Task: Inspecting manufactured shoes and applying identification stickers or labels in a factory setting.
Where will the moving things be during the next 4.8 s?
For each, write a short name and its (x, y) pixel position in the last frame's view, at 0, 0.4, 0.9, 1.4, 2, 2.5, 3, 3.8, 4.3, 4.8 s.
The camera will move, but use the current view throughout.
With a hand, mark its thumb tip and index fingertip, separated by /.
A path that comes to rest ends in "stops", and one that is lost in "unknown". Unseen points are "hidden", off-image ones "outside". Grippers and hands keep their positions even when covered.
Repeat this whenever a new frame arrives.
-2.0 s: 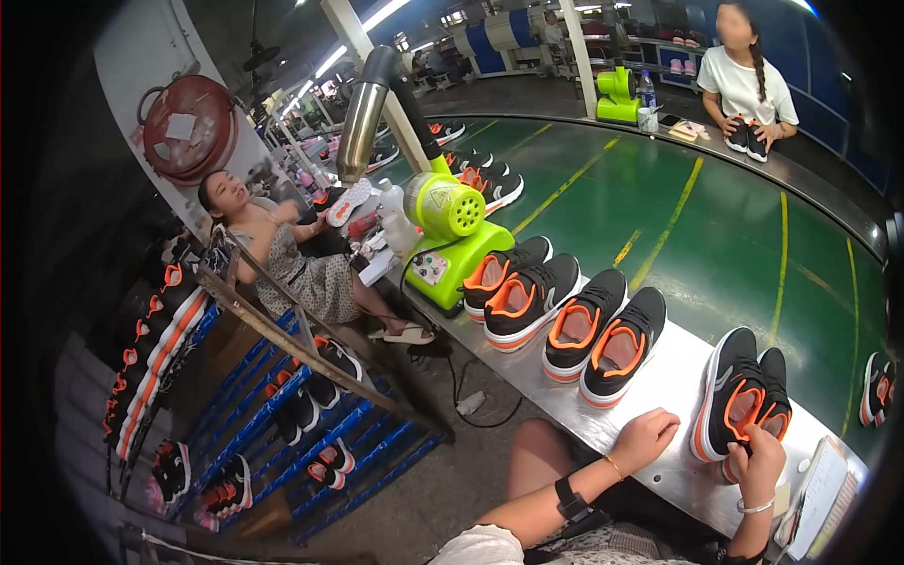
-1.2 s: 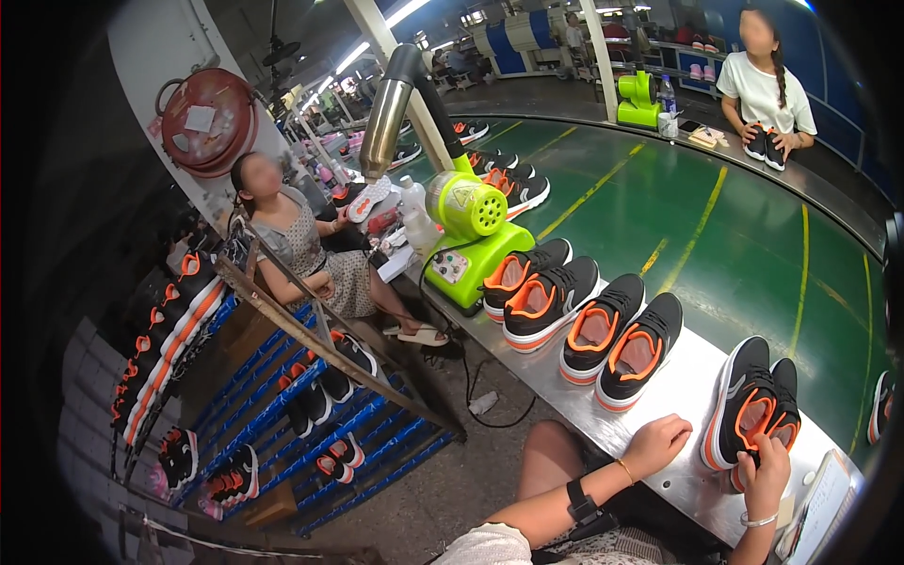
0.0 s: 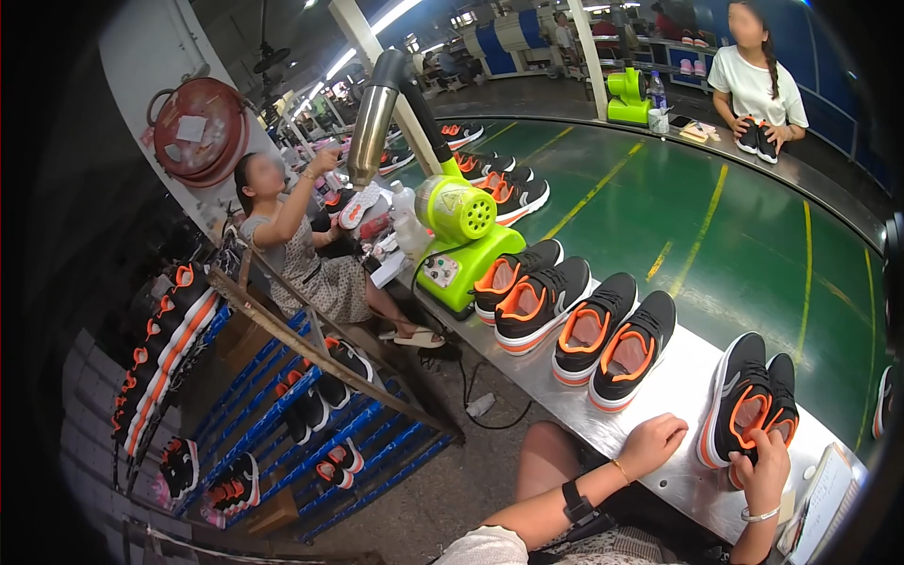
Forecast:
black and orange sneaker (left foot): (734, 398) (739, 407) (740, 415) stops
black and orange sneaker (right foot): (777, 407) (776, 421) (770, 441) (768, 451) stops
left hand: (681, 431)/(682, 428) (669, 428)/(673, 425) (654, 422)/(652, 415) (650, 423)/(648, 415) (653, 425)/(651, 415) (651, 425)/(652, 423) (659, 428)/(659, 423) stops
right hand: (736, 462)/(755, 441) (727, 468)/(751, 449) (717, 480)/(739, 459) (827, 482)/(824, 482) unknown

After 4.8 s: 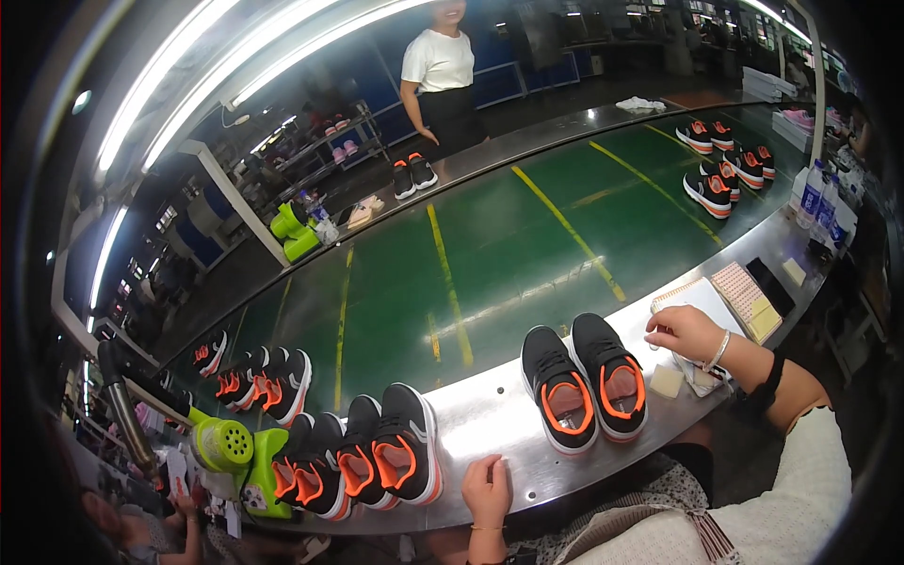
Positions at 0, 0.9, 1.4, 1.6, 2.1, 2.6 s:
black and orange sneaker (left foot): (558, 388) (558, 388) (514, 416) stops
black and orange sneaker (right foot): (610, 376) (597, 380) (563, 400) stops
right hand: (651, 341)/(653, 333) (620, 393)/(610, 350) (588, 416)/(574, 373) stops

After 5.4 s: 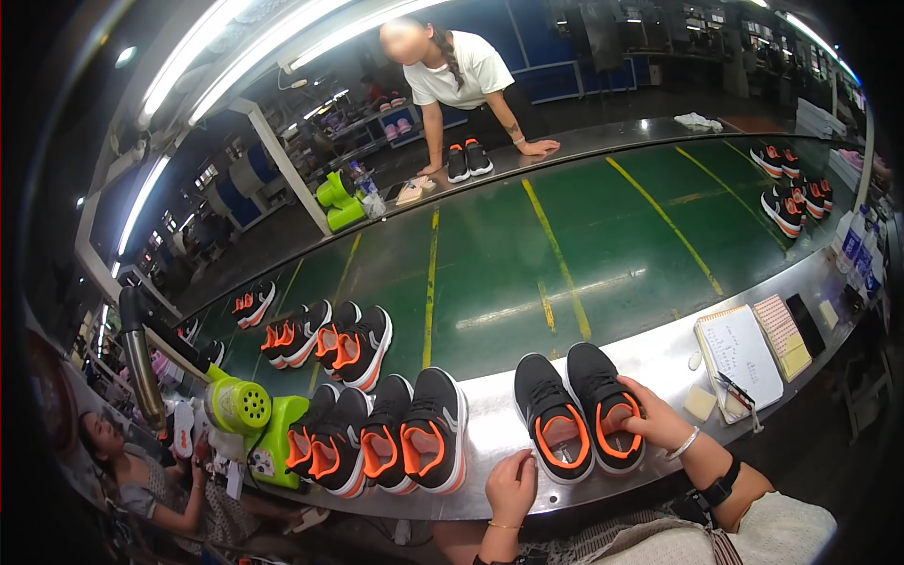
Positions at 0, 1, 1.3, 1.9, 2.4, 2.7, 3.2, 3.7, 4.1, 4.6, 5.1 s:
black and orange sneaker (right foot): (606, 407) (600, 406) (600, 407) (597, 409) (595, 410) (594, 410) (594, 412) stops
right hand: (626, 424)/(620, 379) (622, 425)/(616, 380) (621, 425)/(615, 380) (617, 428)/(612, 382) (613, 430)/(608, 382) stops

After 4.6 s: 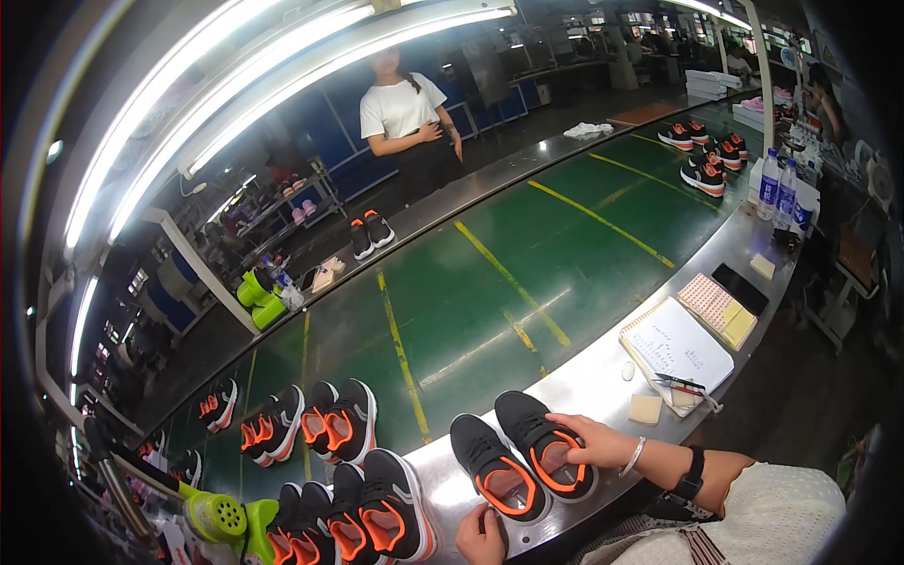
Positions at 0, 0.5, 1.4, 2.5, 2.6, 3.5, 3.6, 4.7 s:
black and orange sneaker (left foot): (497, 469) (497, 468) (495, 470) (492, 470) (492, 470) (490, 471) (490, 471) (475, 475)
black and orange sneaker (right foot): (545, 446) (544, 447) (542, 448) (539, 450) (539, 450) (536, 450) (537, 449) (521, 456)

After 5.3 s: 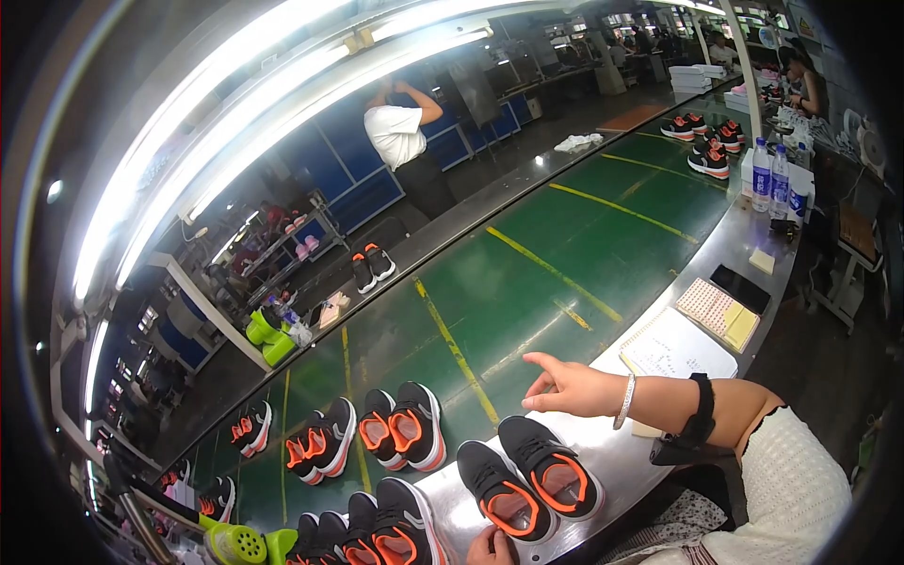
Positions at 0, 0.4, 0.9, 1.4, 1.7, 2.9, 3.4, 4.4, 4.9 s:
pair of black and orange sneakers: (401, 427) (401, 427) (401, 427) (401, 427) (401, 427) (401, 427) (401, 427) (422, 398) (323, 450)
right hand: (525, 406)/(530, 360) (546, 436)/(548, 406) (555, 442)/(556, 447) (554, 448)/(554, 453) (554, 449)/(553, 452) (571, 469)/(570, 465) (532, 426)/(521, 413) (427, 389)/(426, 382) (326, 446)/(333, 435)

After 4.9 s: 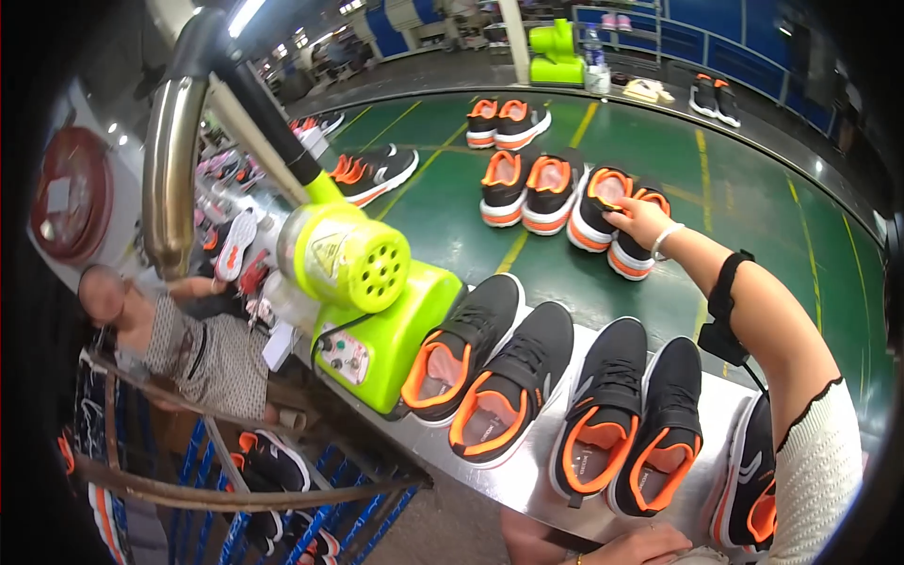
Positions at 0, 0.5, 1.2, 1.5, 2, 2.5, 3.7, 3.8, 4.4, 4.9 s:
black and orange sneaker (right foot): (808, 501) (808, 501) (785, 491) stops
pair of black and orange sneakers: (619, 222) (751, 271) (841, 347) stops
left hand: (676, 558)/(686, 548) (639, 537)/(650, 527) (704, 498)/(702, 463) (709, 492)/(703, 459) (711, 496)/(713, 463) (721, 489)/(713, 453) (709, 506)/(694, 457) (706, 502)/(692, 456) (702, 495)/(688, 453) (699, 494)/(686, 453)
right hand: (605, 215)/(612, 208) (724, 335)/(730, 298) (766, 507)/(780, 459) (768, 499)/(773, 466) (769, 503)/(770, 468) (769, 505)/(769, 469) (772, 500)/(763, 476) stops

